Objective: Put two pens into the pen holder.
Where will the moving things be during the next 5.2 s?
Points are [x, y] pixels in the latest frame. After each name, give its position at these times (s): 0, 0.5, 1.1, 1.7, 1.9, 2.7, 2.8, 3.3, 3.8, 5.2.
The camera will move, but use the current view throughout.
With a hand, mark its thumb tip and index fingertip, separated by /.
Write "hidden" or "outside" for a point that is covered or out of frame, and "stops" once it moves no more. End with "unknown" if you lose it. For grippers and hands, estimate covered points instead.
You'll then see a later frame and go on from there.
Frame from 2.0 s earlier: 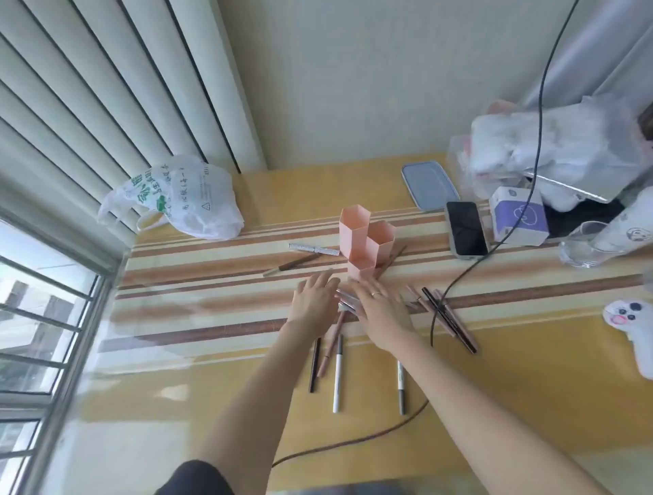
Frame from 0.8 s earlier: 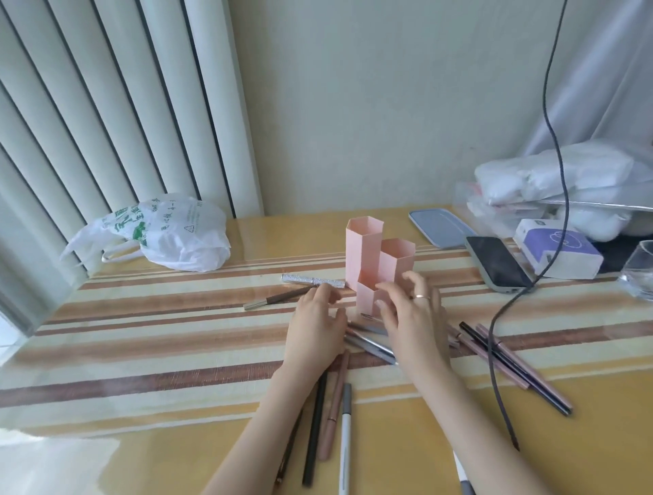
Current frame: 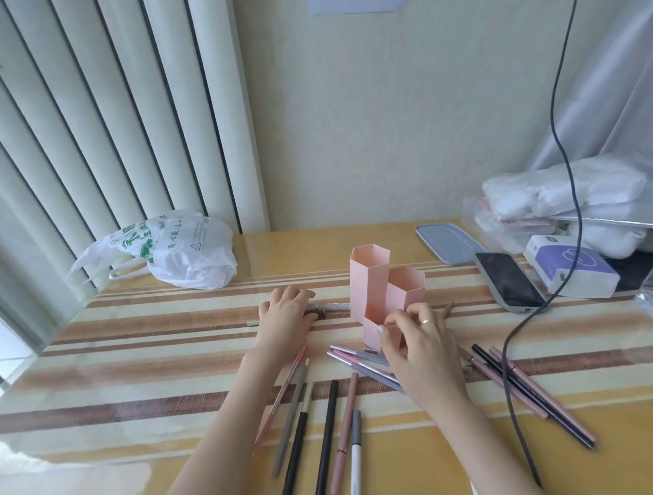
white patterned pen: [326, 306] [317, 313] [309, 300] [345, 280] [411, 245] [392, 243] [394, 243] [396, 240] [411, 231] [370, 256]
brown pen with gold cap: [309, 315] hidden hidden [346, 290] [309, 308] [361, 240] [357, 237] [365, 221] [396, 228] [252, 286]
left hand: [313, 307]/[312, 289] [318, 318]/[292, 311] [308, 305]/[290, 312] [345, 302]/[333, 307] [322, 281]/[329, 273] [360, 233]/[359, 208] [356, 229]/[354, 213] [340, 218]/[326, 227] [381, 247]/[389, 223] [350, 249]/[359, 237]
right hand: [386, 329]/[390, 332] [388, 326]/[390, 325] [339, 295]/[324, 285] [360, 260]/[360, 255] [430, 229]/[454, 214] [400, 239]/[406, 213] [402, 234]/[412, 207] [411, 227]/[414, 215] [409, 229]/[424, 210] [399, 240]/[400, 226]

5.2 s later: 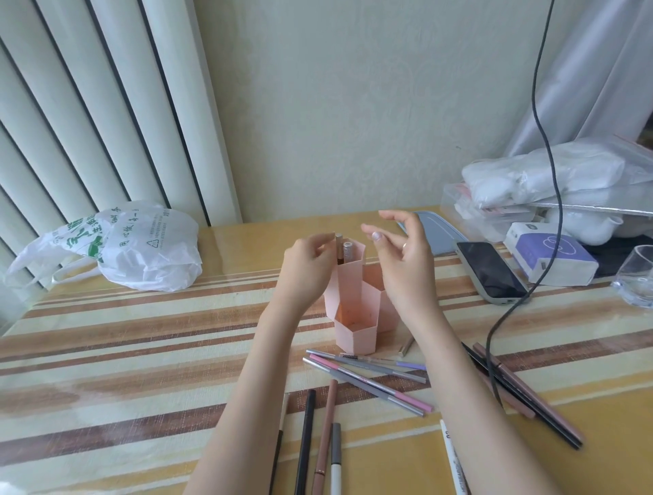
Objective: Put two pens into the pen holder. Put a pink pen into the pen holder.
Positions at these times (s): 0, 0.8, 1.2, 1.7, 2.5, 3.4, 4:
pink hexagonal pen holder: [357, 299] [310, 286] [284, 303] [276, 324] [274, 316] stops
white patterned pen: [348, 252] hidden hidden hidden [256, 252] [285, 284] [285, 284]
pink and silver pen: [255, 413] [255, 413] [255, 413] [255, 413] [157, 352] [213, 231] [261, 263]
left hand: [326, 245]/[336, 231] [261, 240]/[270, 237] [243, 251]/[249, 250] [233, 262]/[251, 247] [180, 393]/[158, 357] [223, 232]/[226, 224] [242, 242]/[245, 237]
right hand: [379, 234]/[379, 219] [347, 261]/[337, 258] [329, 286]/[321, 282] [254, 262]/[246, 256] [269, 228]/[263, 226] [308, 260]/[305, 242] [302, 274]/[288, 259]

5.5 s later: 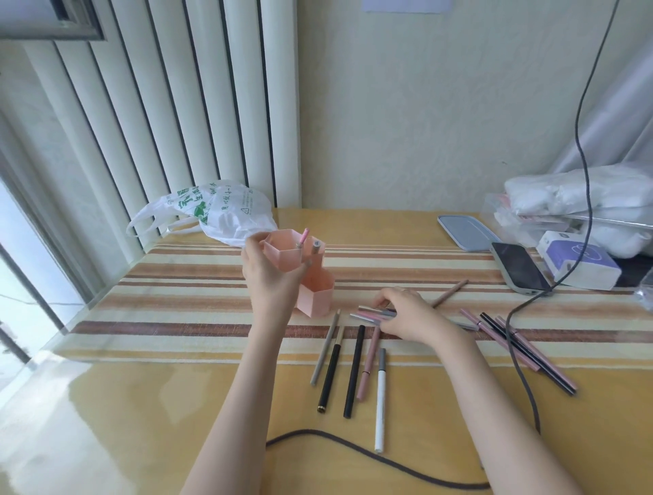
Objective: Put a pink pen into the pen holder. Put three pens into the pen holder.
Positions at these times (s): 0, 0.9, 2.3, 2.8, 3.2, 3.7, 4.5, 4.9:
pink hexagonal pen holder: [303, 274] [335, 291] [329, 294] stops
bunch of three slim silver and pink pens: [375, 315] [380, 314] [361, 185] [328, 208] [324, 233] [319, 232] [306, 251] [306, 251]
left hand: [310, 257]/[271, 232] [338, 283]/[303, 260] [365, 204]/[349, 244] [324, 219]/[329, 222] [321, 252]/[323, 247] [322, 247]/[323, 243] [301, 219]/[306, 213] [331, 343]/[305, 329]
right hand: [380, 319]/[371, 300] [380, 314]/[392, 312] [363, 158]/[358, 161] [323, 179]/[314, 184] [330, 191]/[305, 204] [337, 178]/[325, 199] [343, 228]/[321, 228] [364, 289]/[364, 290]

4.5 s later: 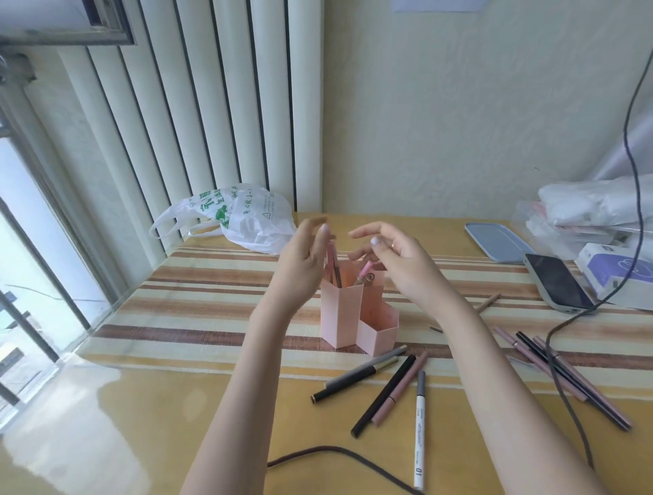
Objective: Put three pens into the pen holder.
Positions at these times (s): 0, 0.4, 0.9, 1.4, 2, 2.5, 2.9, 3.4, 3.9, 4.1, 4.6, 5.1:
slim gray pen: [365, 366] [365, 366] [381, 365] [396, 370] [395, 367] [405, 346] [389, 345] [399, 349] [398, 357] [402, 368] [418, 363] [428, 359]
black pen with gold cap: [354, 379] [354, 379] [373, 377] [365, 395] [385, 369] [389, 348] [412, 328] [403, 333] [417, 320] [420, 327] [431, 327] [400, 331]
left hand: [327, 228]/[332, 222] [357, 361]/[329, 344] [364, 386]/[353, 365] [368, 379]/[367, 373] [376, 375]/[368, 383] [381, 350]/[394, 356] [375, 339]/[395, 349] [381, 340]/[408, 336] [380, 337]/[404, 342] [389, 343]/[402, 349] [385, 328]/[422, 325] [400, 301]/[398, 329]
right hand: [372, 239]/[348, 238] [393, 304]/[394, 306] [404, 375]/[404, 346] [397, 368]/[399, 360] [399, 362]/[408, 361] [419, 330]/[411, 314] [444, 290]/[440, 298] [428, 290]/[416, 278] [447, 276]/[445, 274] [438, 277]/[433, 274] [444, 273]/[438, 266] [412, 283]/[409, 278]

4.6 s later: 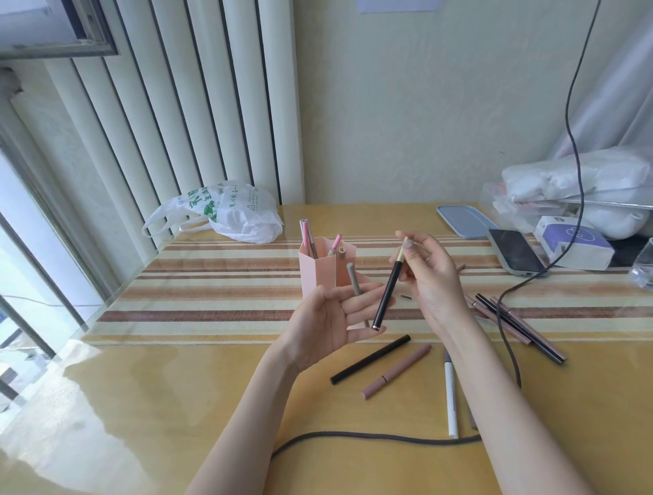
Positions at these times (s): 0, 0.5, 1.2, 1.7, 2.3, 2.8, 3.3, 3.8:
pink hexagonal pen holder: [326, 269] [326, 269] [326, 269] [351, 276] [358, 266] [345, 261] [353, 263] [357, 273]
slim gray pen: [357, 291] [363, 285] [370, 205] [360, 229] [358, 270] stops
black pen with gold cap: [391, 286] [367, 292] [371, 210] [359, 241] [346, 256] stops
left hand: [352, 290]/[385, 286] [365, 266]/[366, 293] [357, 285]/[289, 240] [352, 293]/[349, 270] [346, 263]/[337, 252] [344, 293]/[325, 252] [358, 294]/[353, 261] [321, 294]/[318, 264]
right hand: [402, 241]/[396, 236] [374, 251]/[371, 246] [399, 191]/[392, 194] [360, 230]/[355, 225] [383, 246]/[377, 252] [349, 258]/[372, 276] [360, 286]/[363, 282] [398, 329]/[389, 314]

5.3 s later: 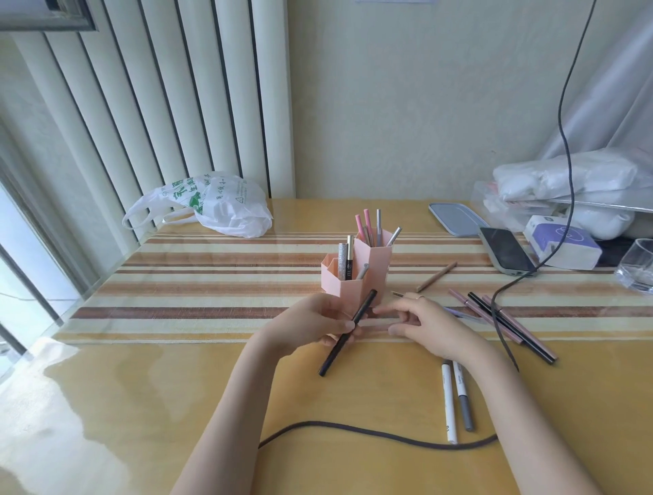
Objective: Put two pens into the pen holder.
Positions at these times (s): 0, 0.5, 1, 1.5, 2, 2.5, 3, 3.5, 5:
pink hexagonal pen holder: [356, 276] [356, 276] [356, 276] [356, 276] [347, 288] [353, 285] [361, 280] [364, 271] [364, 271]
plain black pen: [348, 333] [358, 316] [359, 312] [357, 313] [360, 251] [349, 266] stops
dusty pink pen: [373, 322] [396, 313] [367, 304] [364, 320] [365, 257] [350, 246] stops
white marker with gray cap: [449, 400] [449, 400] [449, 400] [449, 400] [449, 400] [449, 400] [443, 399] [403, 317] [384, 293]
white marker with gray cap: [462, 394] [462, 394] [462, 394] [462, 394] [462, 394] [462, 394] [453, 393] [411, 344] [383, 303]
left hand: [350, 325]/[356, 327] [361, 318]/[358, 298] [369, 309]/[372, 301] [370, 316]/[372, 309] [357, 303]/[320, 251] [351, 289]/[335, 254] [349, 299]/[334, 257] [350, 294]/[355, 265] [389, 313]/[389, 295]
right hand: [386, 327]/[370, 313] [399, 323]/[388, 319] [359, 322]/[359, 321] [355, 282]/[353, 283] [367, 228]/[363, 229] [386, 243]/[371, 235] [424, 349]/[434, 338] [407, 304]/[409, 301] [388, 306]/[393, 298]

